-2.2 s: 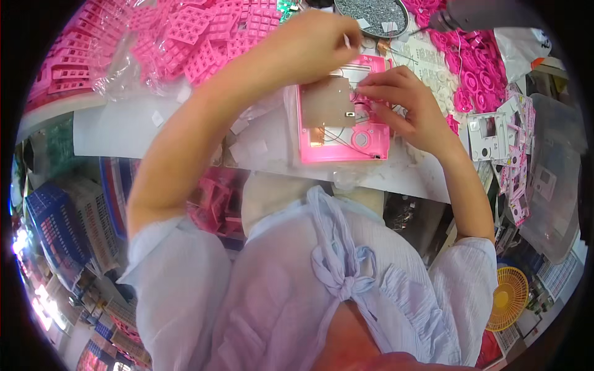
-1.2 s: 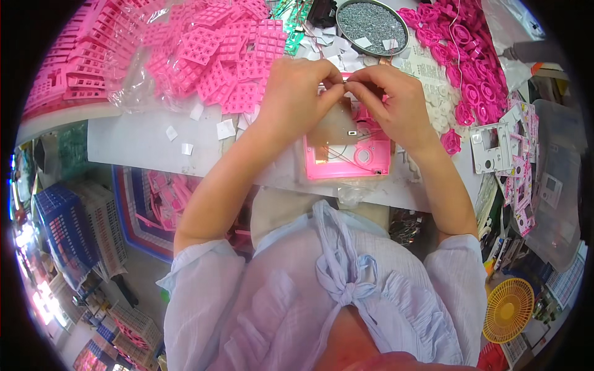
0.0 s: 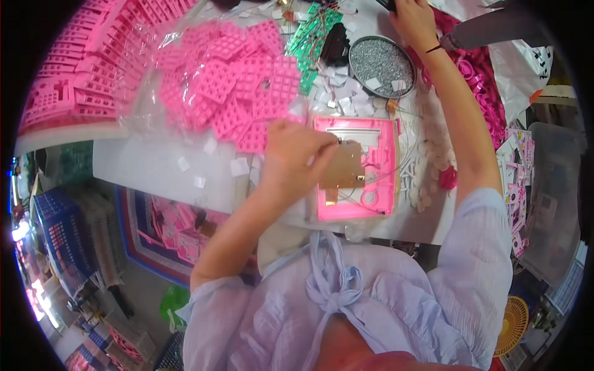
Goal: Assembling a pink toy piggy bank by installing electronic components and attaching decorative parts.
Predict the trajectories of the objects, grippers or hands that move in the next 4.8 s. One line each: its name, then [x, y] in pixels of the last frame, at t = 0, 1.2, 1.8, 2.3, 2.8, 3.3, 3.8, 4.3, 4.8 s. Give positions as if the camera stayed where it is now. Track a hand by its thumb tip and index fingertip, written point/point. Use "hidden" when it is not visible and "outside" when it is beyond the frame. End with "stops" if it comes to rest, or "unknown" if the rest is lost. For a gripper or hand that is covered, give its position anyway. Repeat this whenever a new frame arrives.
black motor module: [386, 4] [352, 163] [339, 168] [343, 167] [353, 163] stops
gray electric screwdriver: [492, 28] [492, 28] [492, 28] [492, 28] [492, 28] [483, 67] [505, 186] [502, 196] [500, 188]
left hand: [330, 148]/[331, 144] [335, 150]/[340, 142] [336, 154]/[335, 144] [340, 155]/[334, 146] [370, 64]/[363, 59] [378, 59]/[366, 57] [359, 171]/[363, 168] [355, 177]/[354, 177] [347, 176]/[337, 159]
right hand: [396, 8]/outside [362, 179]/[359, 145] [365, 177]/[354, 158] [365, 184]/[361, 166] [568, 176]/[579, 172] [457, 86]/[459, 34] [502, 222]/[498, 115] [465, 237]/[469, 154] [433, 201]/[429, 128]

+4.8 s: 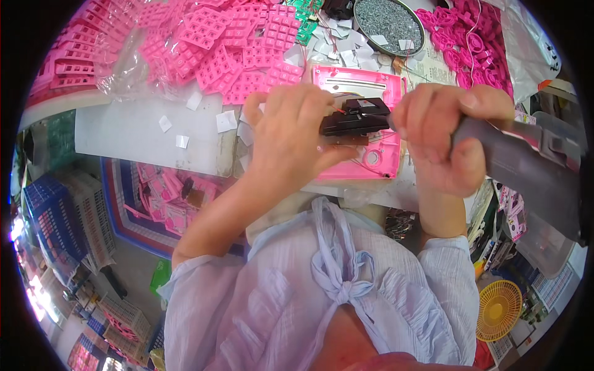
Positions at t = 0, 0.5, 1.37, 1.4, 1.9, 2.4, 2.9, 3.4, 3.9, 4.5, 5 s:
pink toy panel with circuit board: [359, 135] [359, 135] [359, 135] [359, 135] [359, 135] [359, 135] [359, 135] [359, 135] [359, 135] [359, 135] [353, 122]
black motor module: [355, 119] [352, 121] [365, 83] [364, 82] [356, 80] [364, 78] [364, 78] [364, 78] [364, 78] [370, 81] [302, 67]
gray electric screwdriver: [515, 162] [493, 143] [515, 22] [515, 22] [515, 22] [515, 22] [510, 34] [542, 114] [533, 154] [489, 54] [539, 67]
left hand: [349, 133]/[340, 112] [342, 140]/[339, 115] [342, 119]/[335, 77] [344, 120]/[338, 79] [343, 118]/[339, 83] [381, 16]/[375, 16] [377, 28]/[377, 26] [389, 92]/[387, 79] [375, 125]/[380, 117] [360, 95]/[363, 78] [292, 86]/[300, 52]
right hand: [470, 156]/[465, 70] [396, 126]/[401, 78] [376, 71]/[376, 67] [375, 67]/[376, 65] [377, 94]/[375, 72] [396, 88]/[391, 60] [482, 22]/outside [525, 99]/[516, 65] [522, 156]/[508, 105] [412, 42]/[415, 43] [455, 21]/[443, 12]

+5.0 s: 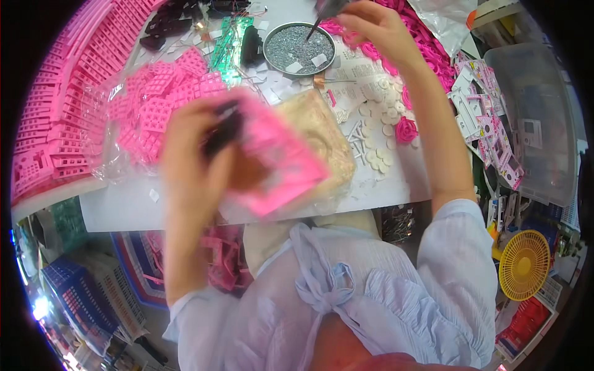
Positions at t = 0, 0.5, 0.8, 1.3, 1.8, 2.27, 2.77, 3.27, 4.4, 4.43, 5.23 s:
magenta round knob: hidden [374, 50] [369, 59] [315, 137] [314, 151] stops
pink toy panel with keypad holes: hidden hidden hidden hidden hidden hidden hidden [302, 119] [241, 166] [252, 161] [243, 161]
left hand: [225, 143]/[216, 118] [208, 244]/[197, 217] [283, 212]/[288, 188] [307, 138]/[303, 132] [318, 200]/[318, 169] [163, 85]/[157, 69] unknown
right hand: [347, 15]/[338, 12] [374, 54]/[375, 41] [374, 68]/[372, 48] [331, 145]/[327, 117] [316, 141]/[318, 135] [348, 142]/[341, 125] [354, 141]/[350, 130] [338, 129]/[317, 106] [497, 173]/[498, 168] [495, 179]/[496, 174] [395, 137]/[402, 109]

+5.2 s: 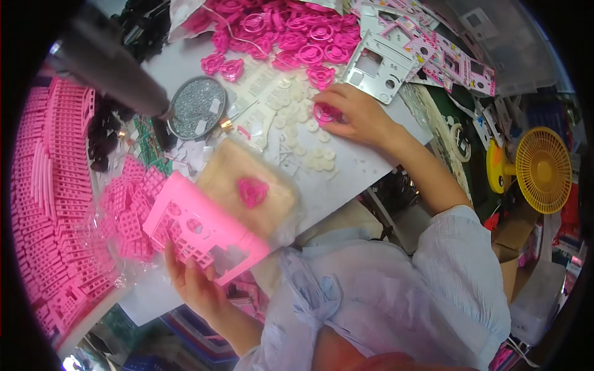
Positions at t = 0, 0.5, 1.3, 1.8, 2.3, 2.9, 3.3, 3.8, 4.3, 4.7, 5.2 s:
pink toy panel with keypad holes: [204, 229] [197, 231] [209, 207] [218, 210] [200, 203] [205, 218] [197, 219] [190, 210] [192, 217] [187, 215] [184, 195]
Hello Kitty printed faceplate: [379, 69] [379, 69] [382, 73] [305, 224] [196, 222] [206, 232] [201, 231] [192, 221] [194, 229] [189, 228] [188, 203]
magenta round knob: [326, 112] [239, 116] stops
pile of white plastic discs: [302, 122] [266, 116] stops
left hand: [189, 257]/[165, 238] [182, 259]/[163, 242] [197, 243]/[189, 230] [235, 246]/[219, 224] [193, 244]/[168, 232] [233, 233]/[170, 223] [223, 231]/[159, 226] [158, 237]/[159, 220] [155, 246]/[160, 225] [156, 249]/[161, 226] [175, 242]/[193, 232]
right hand: [327, 125]/[316, 95] [331, 160]/[327, 117] [397, 89]/[384, 77] [296, 219]/[273, 221] [216, 210]/[205, 200] [218, 244]/[200, 199] [233, 252]/[192, 212] [252, 237]/[225, 188] [275, 242]/[230, 198] [255, 236]/[223, 194] [253, 213]/[234, 177]

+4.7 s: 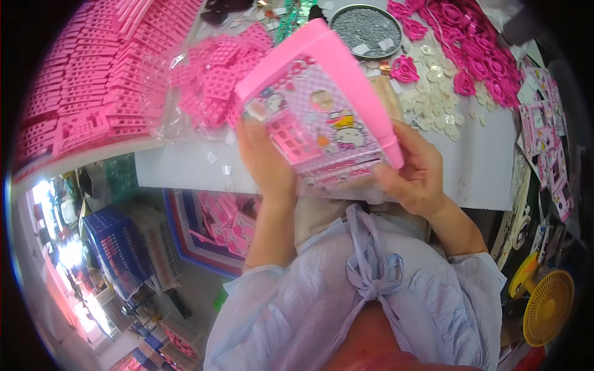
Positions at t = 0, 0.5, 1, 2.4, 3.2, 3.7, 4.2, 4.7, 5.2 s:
gray electric screwdriver: outside outside outside outside outside outside [442, 0] [458, 80] [445, 118]
pink toy panel with keypad holes: [318, 109] [327, 90] [330, 82] [357, 127] [356, 128] [364, 131] [359, 122] stops
Hello Kitty printed faceplate: [314, 122] [324, 100] [336, 93] hidden hidden hidden hidden hidden hidden
white plastic disc: hidden hidden hidden [440, 94] hidden hidden [369, 135] hidden hidden
left hand: [246, 119]/[264, 103] [273, 126]/[294, 130] [270, 98]/[273, 78] [361, 178]/[367, 155] [361, 162]/[362, 140] [364, 131]/[362, 111] [372, 22]/[366, 25] [378, 134]/[378, 129] [383, 156]/[379, 146]
right hand: [378, 177]/[372, 119] [381, 156]/[379, 113] [399, 123]/[388, 91] [439, 96]/[434, 80] [382, 129]/[381, 119] [383, 129]/[381, 112] [455, 4]/outside [441, 99]/[428, 12] [420, 142]/[410, 60]

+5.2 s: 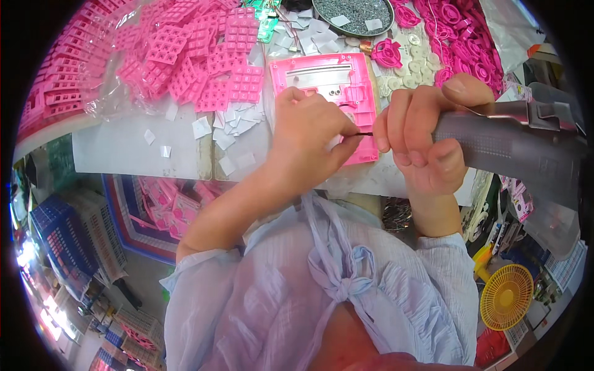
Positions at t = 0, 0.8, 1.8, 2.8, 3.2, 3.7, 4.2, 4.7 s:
gray electric screwdriver: [506, 144] [443, 86] [509, 35] stops
pink keypad button sheet: [246, 83] [246, 83] [335, 175] [296, 113] [298, 112] [300, 110] stops
left hand: [354, 143]/[351, 132] [336, 143]/[340, 135] [315, 200]/[324, 202] [275, 137]/[276, 123] [258, 128]/[258, 117] outside outside [280, 15]/[250, 4]
right hand: [444, 151]/[447, 50] [357, 108]/[360, 67] [326, 145]/[312, 129] [305, 143]/[294, 102] [299, 175]/[293, 108] [298, 183]/[291, 106] [342, 168]/[339, 132] [317, 134]/[311, 113]

